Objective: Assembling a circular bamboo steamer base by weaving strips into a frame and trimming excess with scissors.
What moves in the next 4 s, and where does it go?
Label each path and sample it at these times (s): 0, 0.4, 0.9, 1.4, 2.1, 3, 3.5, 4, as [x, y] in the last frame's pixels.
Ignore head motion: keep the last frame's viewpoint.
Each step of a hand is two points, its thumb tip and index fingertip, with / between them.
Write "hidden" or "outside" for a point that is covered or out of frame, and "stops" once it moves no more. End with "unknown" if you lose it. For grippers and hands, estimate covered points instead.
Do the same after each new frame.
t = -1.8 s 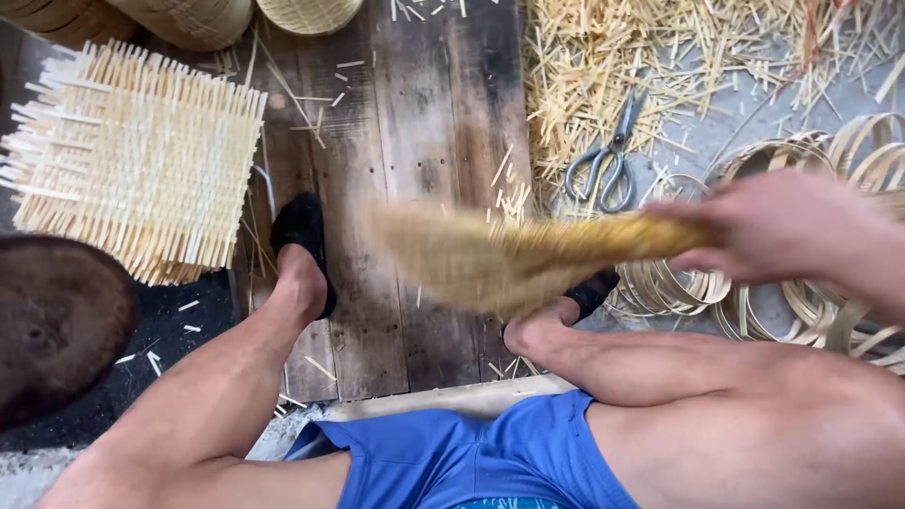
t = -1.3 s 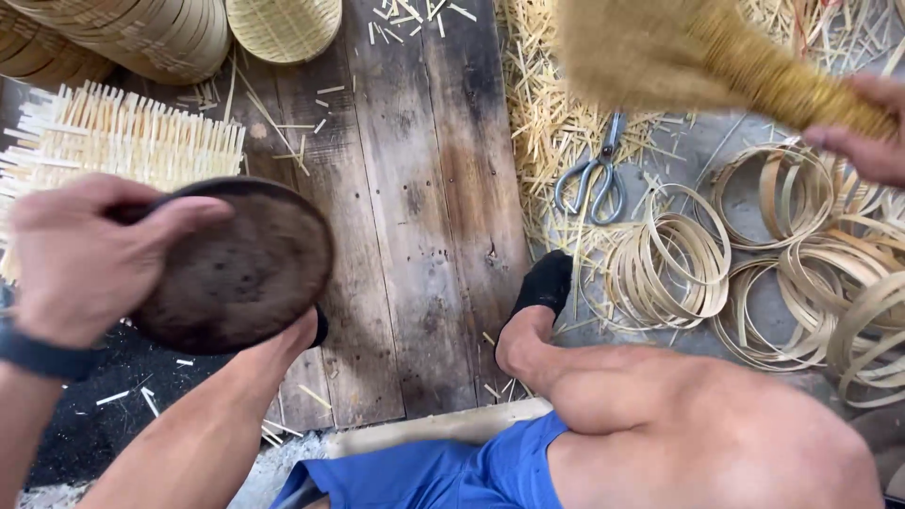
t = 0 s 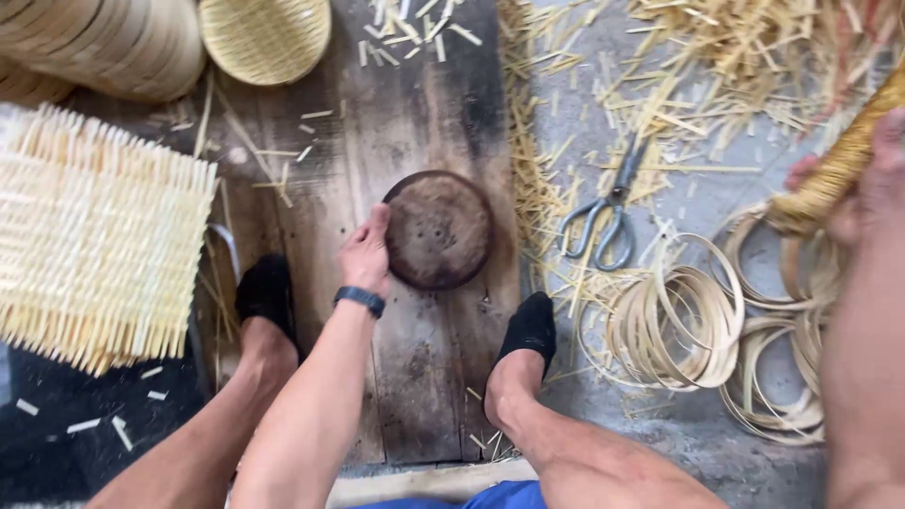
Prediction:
straw hand broom: [851, 158] [712, 145] stops
woven bamboo mat with long strips: [92, 233] [92, 233] [232, 198] [433, 224] [429, 218] [436, 224] stops
bamboo hoop: hidden hidden hidden hidden hidden [701, 272] [534, 216] [503, 241]
left hand: [382, 210]/[384, 218] [312, 218]/[266, 189] [292, 249]/[292, 212] [381, 234]/[336, 217] [430, 273]/[402, 284] [466, 297]/[462, 303] [431, 185]/[470, 195] [420, 203]/[420, 233]
right hand: [894, 124]/[837, 152] [493, 235]/[495, 237] [517, 217]/[502, 231] [494, 233]/[500, 221] [494, 230]/[502, 223] [676, 300]/[685, 301] [632, 229]/[610, 241] [577, 183]/[582, 219]

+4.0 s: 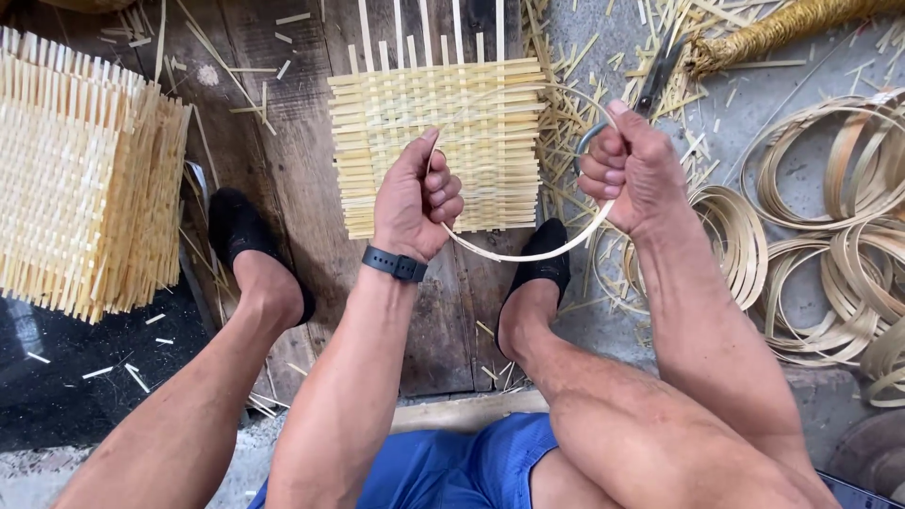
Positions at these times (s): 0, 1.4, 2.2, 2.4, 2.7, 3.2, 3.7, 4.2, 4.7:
bamboo hoop: [526, 173] [505, 152] [473, 150] [478, 128] [460, 158] [460, 158] [461, 168] [461, 152] [475, 157]
left hand: [429, 129]/[430, 165] [395, 122]/[418, 153] [356, 131]/[380, 131] [368, 123]/[371, 120] [390, 156]/[382, 150] [393, 163]/[383, 157] [393, 175]/[382, 166] [393, 171]/[383, 161] [433, 103]/[421, 96]
right hand: [618, 98]/[622, 143] [614, 101]/[586, 139] [560, 141]/[565, 124] [566, 110]/[573, 89] [523, 137]/[528, 123] [527, 141]/[531, 131] [528, 140]/[534, 129] [528, 126]/[535, 114] [485, 190]/[490, 221]

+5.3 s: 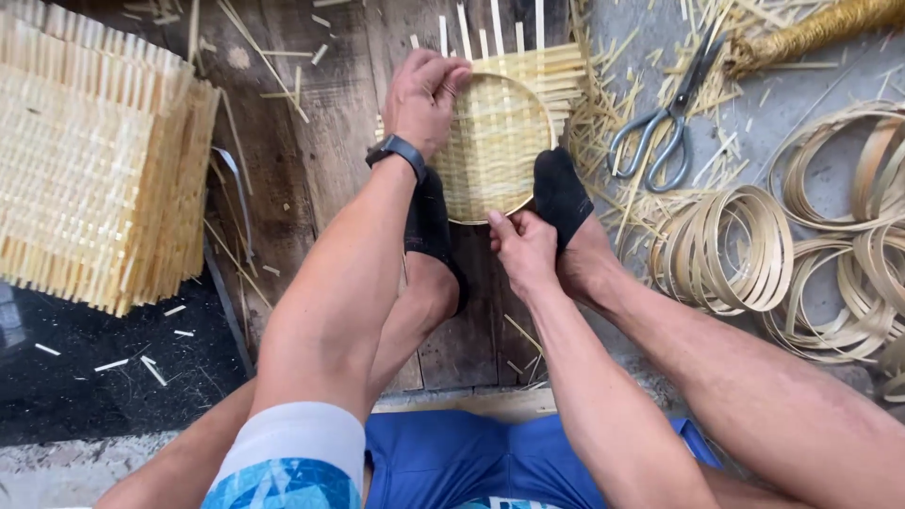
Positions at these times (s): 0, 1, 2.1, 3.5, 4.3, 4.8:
round dark wooden mold: hidden hidden [467, 135] [503, 155] [497, 139] [492, 139]
woven bamboo mat with long strips: [488, 141] [465, 160] [498, 57] [548, 209] [514, 73] [440, 130]
bamboo hoop: [489, 147] [465, 169] [467, 140] [496, 154] [494, 139] [491, 139]
metal scissors: [669, 120] [669, 120] [653, 109] [583, 131] [595, 138] [587, 128]
left hand: [466, 81]/[463, 76] [440, 80]/[444, 96] [465, 187]/[458, 157] [506, 199]/[501, 104] [532, 181]/[488, 103] [524, 176]/[476, 97]
right hand: [491, 220]/[492, 234] [485, 66]/[478, 83] [607, 161]/[657, 150] [583, 152]/[626, 133] [594, 157]/[629, 143] [600, 146]/[627, 134]

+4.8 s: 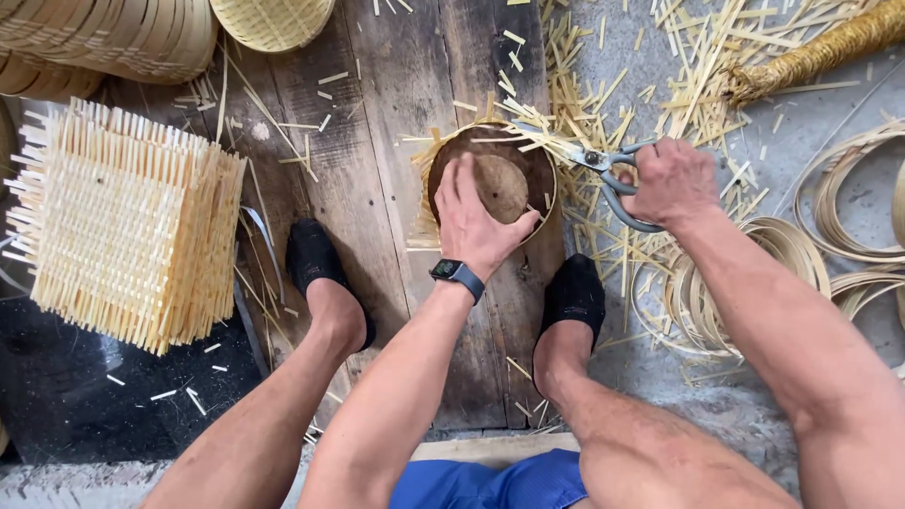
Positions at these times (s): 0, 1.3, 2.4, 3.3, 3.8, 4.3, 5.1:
round dark wooden mold: [492, 187] [502, 180] [516, 183] [509, 191] [510, 200] [519, 225] [511, 227]
woven bamboo mat with long strips: [428, 191] [494, 105] hidden hidden hidden hidden hidden
bamboo hoop: [491, 187] [502, 181] [516, 184] [511, 191] [511, 200] [523, 221] [513, 226]
metal scissors: [601, 164] [629, 177] [612, 165] [628, 159] [659, 121] [668, 125] [668, 125]
left hand: [528, 220]/[473, 150] [504, 227]/[529, 155] [546, 219]/[524, 140] [515, 235]/[542, 162] [521, 241]/[533, 173] [523, 150]/[511, 155] [458, 208]/[453, 207]
right hand: [618, 179]/[648, 166] [620, 194]/[656, 192] [614, 189]/[655, 168] [630, 187]/[671, 179] [631, 169]/[679, 159] [565, 195]/[568, 187] [567, 224]/[567, 222]

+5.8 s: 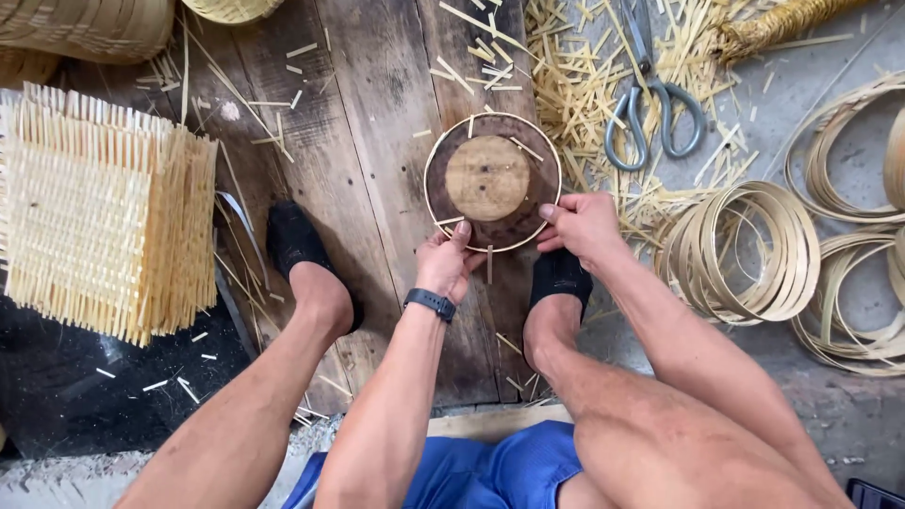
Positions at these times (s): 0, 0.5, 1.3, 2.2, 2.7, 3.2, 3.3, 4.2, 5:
round dark wooden mold: [491, 180] [493, 200] [594, 171] [640, 210] [661, 217] [484, 173] [470, 176] [463, 180] hidden
woven bamboo mat with long strips: hidden [458, 179] [430, 189] outside outside outside stops
bamboo hoop: [492, 181] [474, 202] [430, 189] outside outside outside stops
woven bamboo mat: [82, 209] [82, 209] [82, 209] [82, 209] [82, 209] [82, 209] [82, 209] [2, 193] [449, 182]
left hand: [467, 226]/[471, 224] [443, 193]/[442, 169] [368, 145]/[387, 181] [271, 40]/[290, 10] [284, 38]/[284, 10] [422, 172]/[417, 154] [407, 174]/[399, 154] [47, 238]/[41, 227] [393, 206]/[359, 197]
right hand: [541, 209]/[539, 217] [481, 253]/[519, 147] [623, 186]/[600, 173] [659, 222]/[644, 203] [686, 230]/[668, 204] [543, 155]/[511, 152] [523, 169]/[505, 166] [540, 207]/[532, 210] [516, 186]/[519, 168]

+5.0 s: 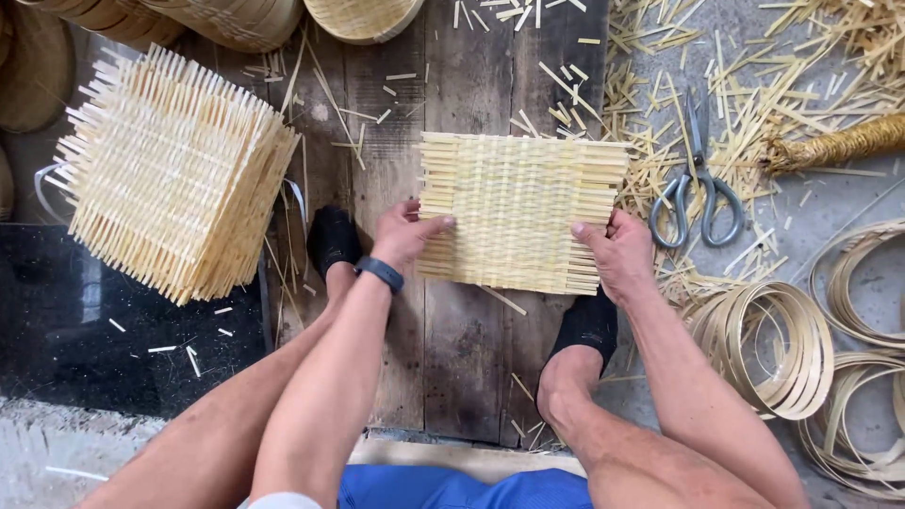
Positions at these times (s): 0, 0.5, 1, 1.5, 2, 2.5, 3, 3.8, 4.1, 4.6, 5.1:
bamboo hoop: hidden hidden [790, 310] [894, 208] [625, 204] [574, 221] [551, 196] [519, 210] stops
left hand: [450, 222]/[416, 206] [457, 212]/[448, 202] [422, 196]/[382, 173] [398, 178]/[354, 152] [545, 132]/[574, 163] [500, 159]/[502, 187] [471, 155]/[487, 174] [457, 210]/[448, 199] [459, 211]/[448, 201] [460, 217]/[450, 208] [460, 215]/[452, 207]
right hand: [574, 230]/[577, 215] [646, 225]/[663, 214] [779, 329]/[782, 317] [866, 273]/[858, 271] [749, 208]/[723, 227] [677, 168]/[664, 207] [651, 185]/[628, 182] [584, 215]/[593, 202] stops

